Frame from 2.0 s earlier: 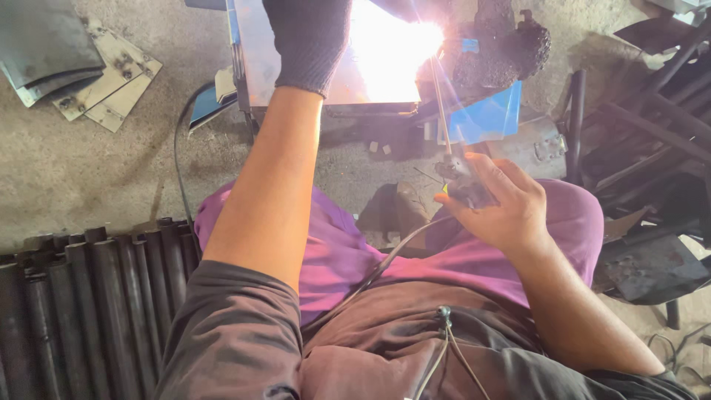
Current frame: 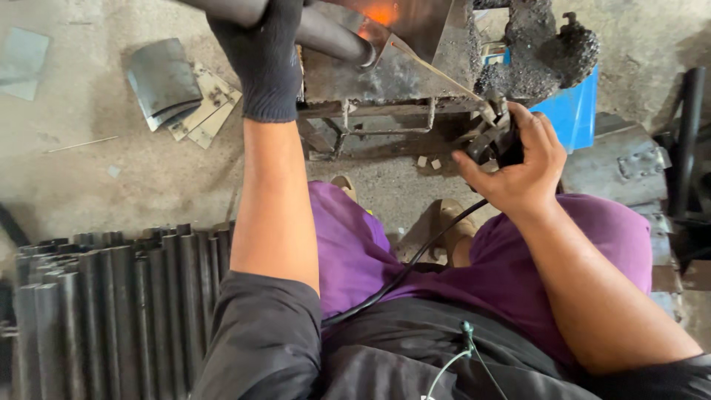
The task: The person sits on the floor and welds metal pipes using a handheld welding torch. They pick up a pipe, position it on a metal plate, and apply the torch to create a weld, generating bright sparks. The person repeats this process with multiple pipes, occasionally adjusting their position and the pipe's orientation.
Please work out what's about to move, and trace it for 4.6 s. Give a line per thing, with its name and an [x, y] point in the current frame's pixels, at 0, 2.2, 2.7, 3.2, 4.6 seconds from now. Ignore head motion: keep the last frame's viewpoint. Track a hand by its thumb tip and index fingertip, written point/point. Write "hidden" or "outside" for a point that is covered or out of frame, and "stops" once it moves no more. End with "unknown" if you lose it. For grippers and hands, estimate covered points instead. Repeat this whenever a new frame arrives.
metal pipe with steel plate: hidden hidden hidden [339, 17] [479, 161]
welding electrode holder with cable: [497, 133] [476, 149] [488, 150] hidden outside
right hand: [463, 153]/[509, 109] [438, 168]/[463, 128] [444, 165]/[470, 123] [634, 144]/[676, 131] [596, 130]/[597, 128]

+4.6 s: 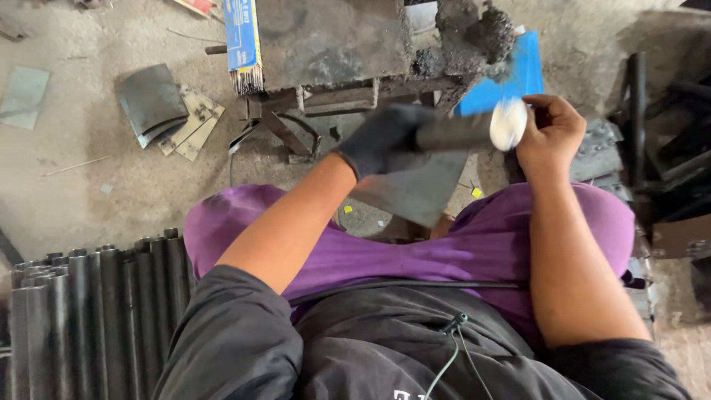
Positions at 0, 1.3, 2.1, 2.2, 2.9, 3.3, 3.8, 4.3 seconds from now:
metal pipe with steel plate: [428, 139] [383, 157] [382, 155] [381, 156] [386, 136] [382, 136] [379, 145] [386, 145]
left hand: [433, 133]/[428, 136] [418, 217]/[394, 216] [412, 212]/[394, 209] [412, 211]/[394, 207] [407, 153]/[394, 148] [407, 173]/[396, 163] [407, 230]/[432, 196] [409, 215]/[428, 195]
right hand: [528, 98]/[529, 97] [495, 89]/[501, 72] [483, 103]/[486, 84] [484, 101]/[488, 83] [482, 99]/[487, 81] [484, 96]/[491, 78] [484, 104]/[491, 86] [485, 110]/[492, 92]

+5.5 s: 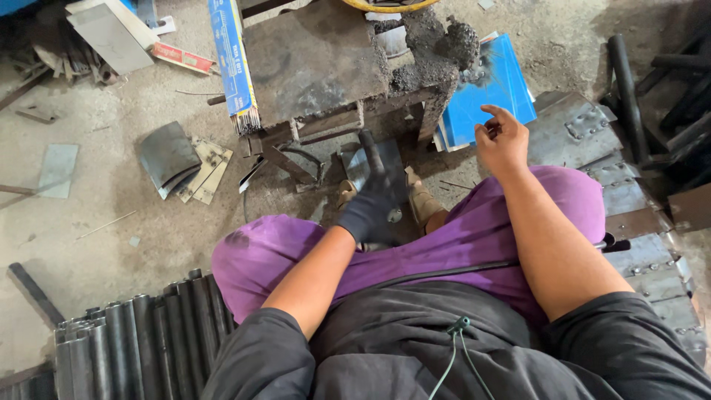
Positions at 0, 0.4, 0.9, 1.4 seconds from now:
metal pipe with steel plate: [375, 164] [369, 181] [369, 181] [371, 172]
left hand: [396, 232]/[406, 183] [306, 176]/[277, 164] [345, 204]/[334, 164] [384, 190]/[386, 189]
right hand: [479, 126]/[484, 108] [499, 116]/[505, 96] [508, 103]/[510, 92] [509, 105]/[512, 90]

